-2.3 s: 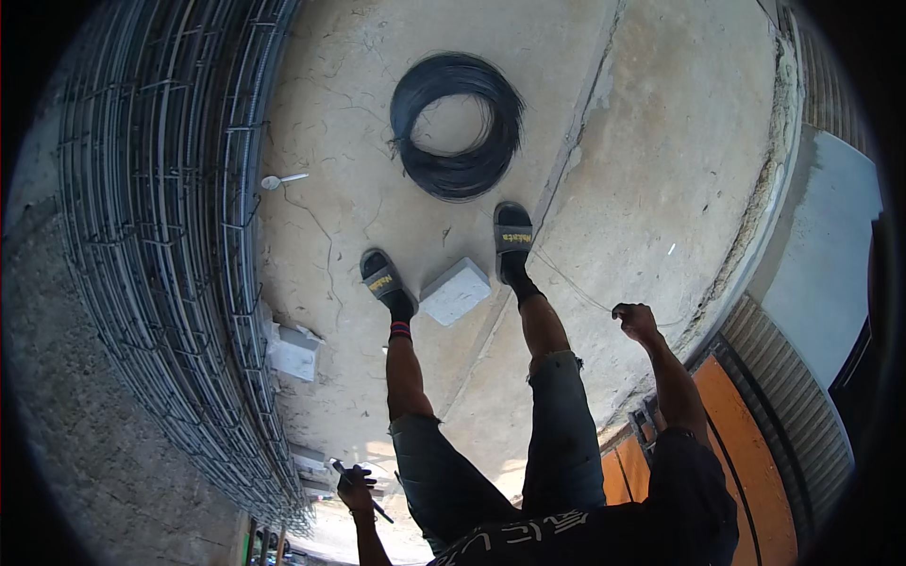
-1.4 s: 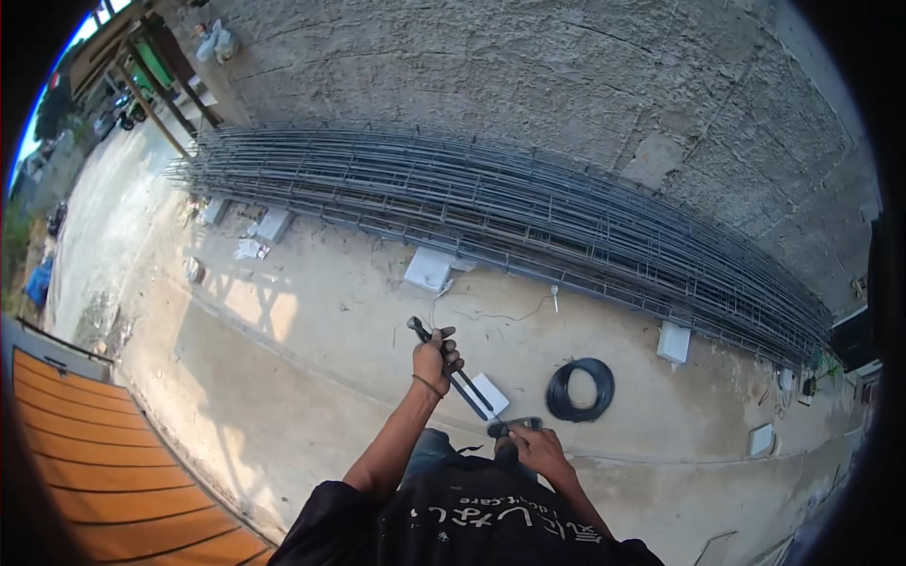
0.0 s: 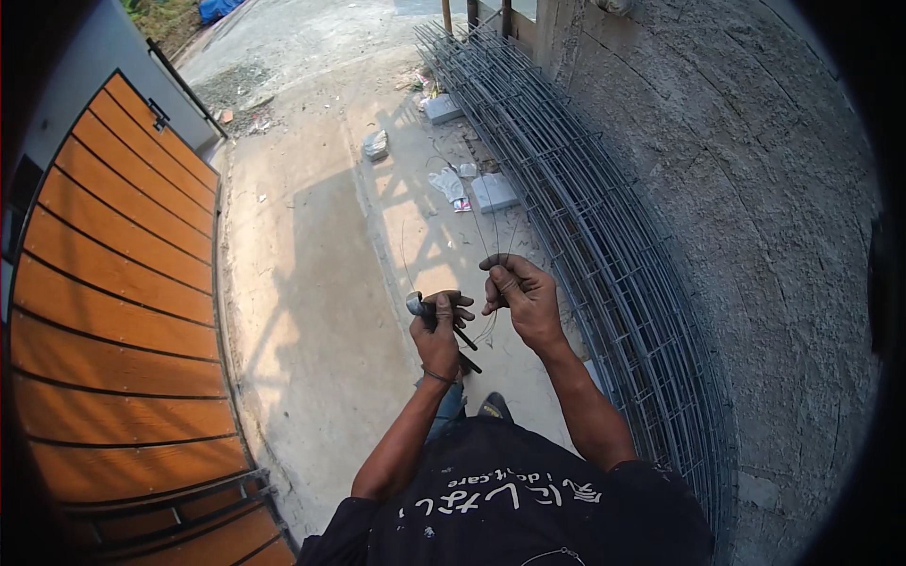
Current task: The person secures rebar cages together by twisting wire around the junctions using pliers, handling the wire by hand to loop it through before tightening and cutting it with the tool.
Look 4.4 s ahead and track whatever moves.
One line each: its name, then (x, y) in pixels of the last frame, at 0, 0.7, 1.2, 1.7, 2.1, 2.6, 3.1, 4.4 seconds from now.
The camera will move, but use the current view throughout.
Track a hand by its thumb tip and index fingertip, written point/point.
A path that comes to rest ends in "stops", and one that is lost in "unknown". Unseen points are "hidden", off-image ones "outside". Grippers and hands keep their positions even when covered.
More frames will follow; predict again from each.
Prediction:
long-handled black pliers: (442, 328) (426, 125) (429, 67) (390, 58) (364, 54) (347, 41) (343, 22) outside
length of thin tie wire: (488, 304) (465, 140) (447, 66) (403, 51) (374, 44) (362, 47) (379, 12) outside
left hand: (445, 295)/(458, 296) (440, 105)/(436, 101) (438, 53)/(437, 54) (402, 50)/(402, 49) (374, 45)/(377, 47) (344, 34)/(346, 33) (335, 14)/(335, 13) outside
right hand: (494, 270)/(482, 269) (485, 164)/(479, 161) (458, 76)/(451, 78) (410, 48)/(405, 48) (375, 43)/(373, 47) (391, 55)/(392, 56) (420, 15)/(421, 12) (422, 13)/(420, 13)

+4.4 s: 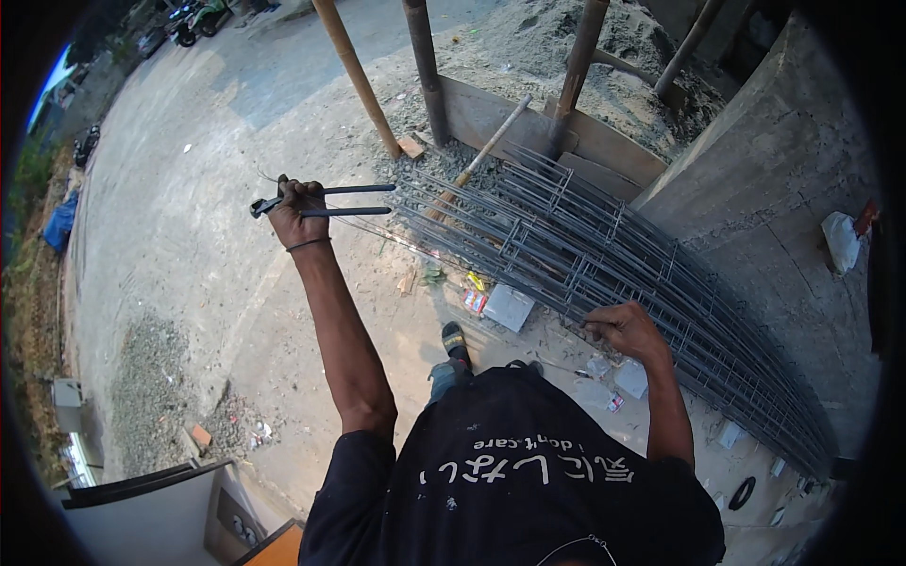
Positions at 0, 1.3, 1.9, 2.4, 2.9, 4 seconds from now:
long-handled black pliers: (314, 202) (354, 295) hidden hidden hidden (360, 331)
length of thin tie wire: (446, 262) (493, 316) hidden hidden hidden hidden
left hand: (282, 181)/(281, 175) (318, 274)/(319, 273) (416, 453)/(419, 455) (401, 452)/(404, 455) (379, 457)/(381, 461) (368, 322)/(368, 327)
right hand: (600, 329)/(584, 322) (602, 419)/(618, 397) (548, 506)/(546, 503) (541, 514)/(540, 510) (532, 516)/(531, 510) (525, 375)/(515, 370)

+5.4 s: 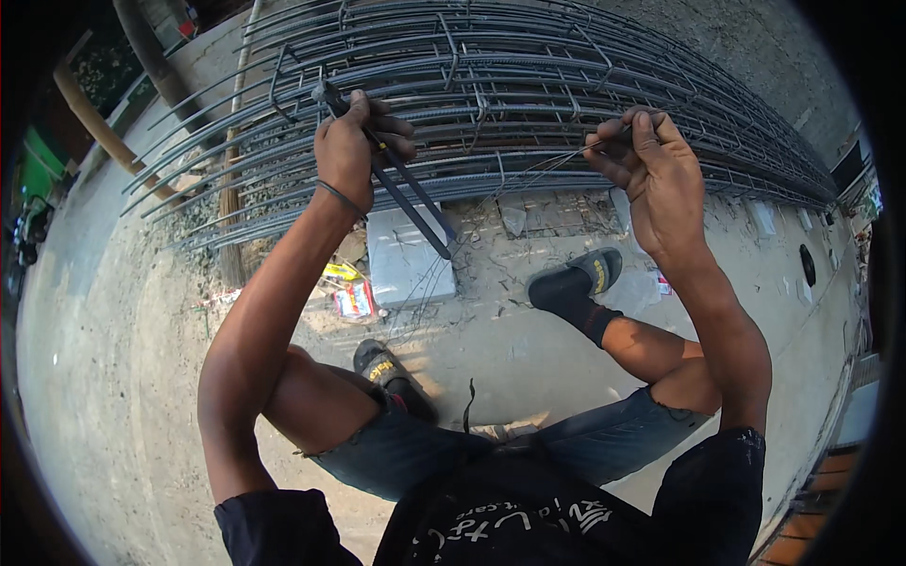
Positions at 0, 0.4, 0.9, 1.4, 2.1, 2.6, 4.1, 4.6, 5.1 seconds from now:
long-handled black pliers: (379, 163) (420, 268) (420, 239) stops
length of thin tie wire: (545, 166) (731, 291) (584, 268) (540, 265) (557, 266) (556, 274) (595, 155) (590, 199) (595, 227)
left hand: (369, 99)/(395, 118) (434, 274)/(425, 270) (504, 215)/(501, 216) (532, 196)/(536, 178) (541, 199)/(542, 180) (544, 210)/(543, 185) (508, 170)/(512, 175) (511, 208)/(507, 206) (513, 236)/(513, 228)
right hand: (649, 118)/(633, 123) (812, 197)/(805, 181) (590, 201)/(582, 208) (532, 232)/(522, 236) (551, 219)/(543, 224) (549, 223)/(544, 225) (681, 186)/(685, 164) (674, 216)/(656, 190) (678, 206)/(667, 208)

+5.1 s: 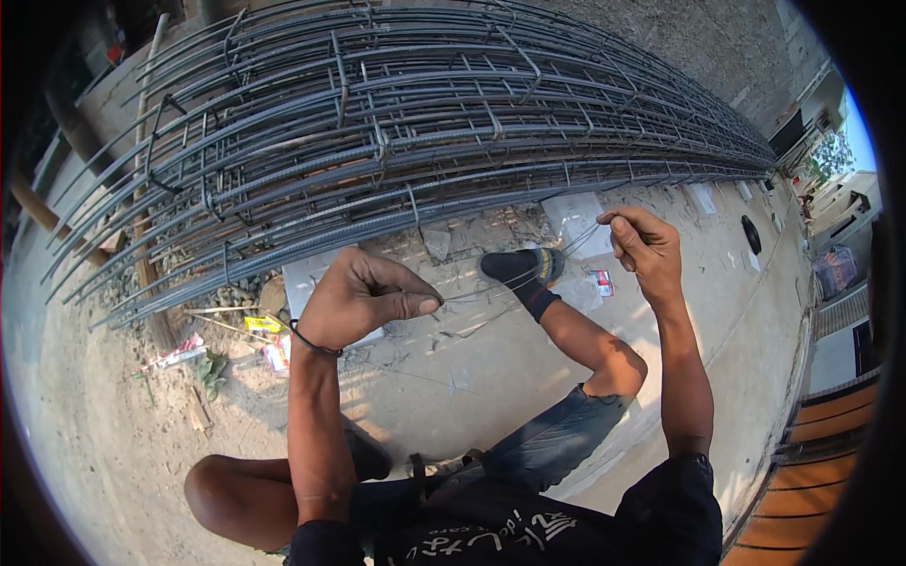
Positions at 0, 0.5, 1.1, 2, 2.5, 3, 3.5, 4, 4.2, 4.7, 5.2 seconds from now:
length of thin tie wire: (521, 277) (518, 265) (517, 272) (434, 265) (423, 338) (467, 345) (488, 319) (521, 355) (560, 344) (593, 387) (507, 311)
left hand: (426, 302)/(425, 290) (422, 313)/(420, 306) (442, 287)/(434, 282) (382, 277)/(374, 287) (296, 352)/(303, 344) (333, 401)/(333, 391) (344, 402)/(352, 386) (393, 391)/(391, 373) (474, 339)/(463, 324) (580, 378)/(570, 369) (468, 276)/(469, 274)
right hand: (619, 237)/(606, 238) (608, 251)/(602, 248) (609, 254)/(608, 254) (499, 294)/(499, 254) (550, 336)/(540, 329) (578, 286)/(569, 282) (591, 259)/(591, 248) (655, 312)/(649, 323) (624, 382)/(628, 392) (584, 388)/(585, 360) (521, 321)/(517, 322)

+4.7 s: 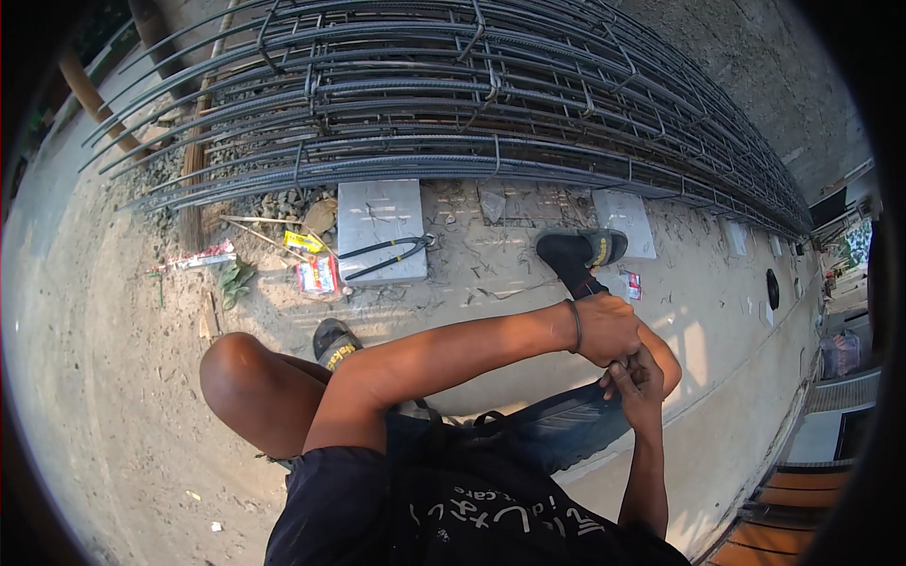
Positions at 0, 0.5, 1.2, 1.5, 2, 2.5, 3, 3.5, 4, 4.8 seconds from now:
length of thin tie wire: (623, 365) (557, 278) (561, 291) (561, 265) (574, 244) (573, 262) (569, 258) (566, 271) (569, 272) (574, 280)
left hand: (615, 353)/(606, 343) (530, 235)/(529, 234) (454, 176)/(443, 174) (462, 188)/(455, 186) (462, 191)/(459, 193) (435, 182)/(432, 187) (510, 184)/(482, 160) (498, 177)/(481, 161) (498, 176)/(479, 168) (495, 179)/(479, 169)
right hand: (615, 364)/(619, 340) (568, 290)/(563, 291) (552, 281)/(547, 278) (556, 251)/(551, 246) (566, 225)/(562, 218) (568, 247)/(563, 240) (567, 247)/(562, 239) (559, 257)/(553, 249) (563, 253)/(557, 247) (565, 254)/(562, 244)

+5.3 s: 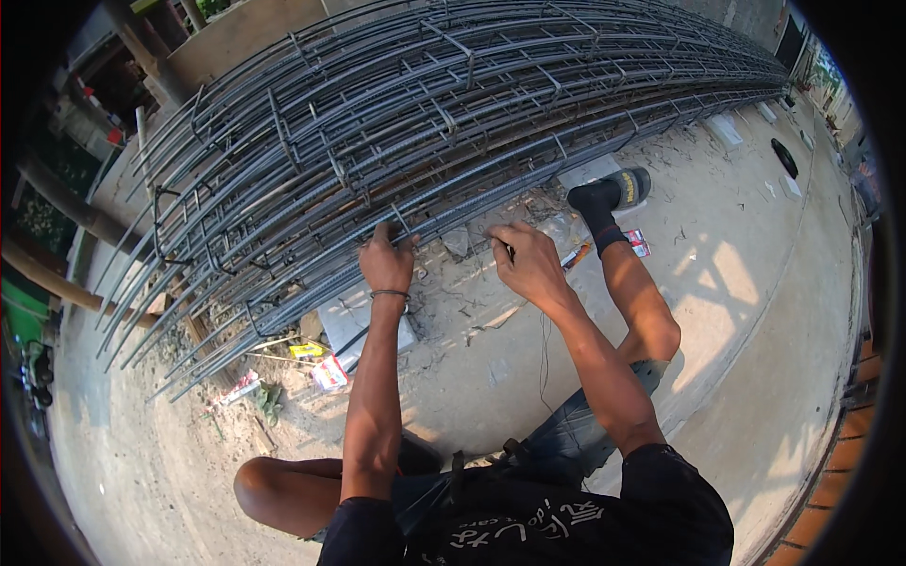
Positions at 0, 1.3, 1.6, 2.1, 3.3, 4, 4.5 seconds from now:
length of thin tie wire: (532, 290) (477, 297) (462, 289) (452, 295) (452, 304) (458, 303) (461, 299)
left hand: (415, 237)/(397, 227) (413, 233)/(396, 216) (408, 225)/(396, 210) (408, 214)/(397, 214) (398, 259)/(412, 245) (407, 242)/(401, 230) (404, 239)/(400, 236)
right hand: (501, 244)/(493, 233) (455, 256)/(448, 255) (429, 238)/(424, 239) (421, 240)/(419, 239) (422, 239)/(425, 241) stops

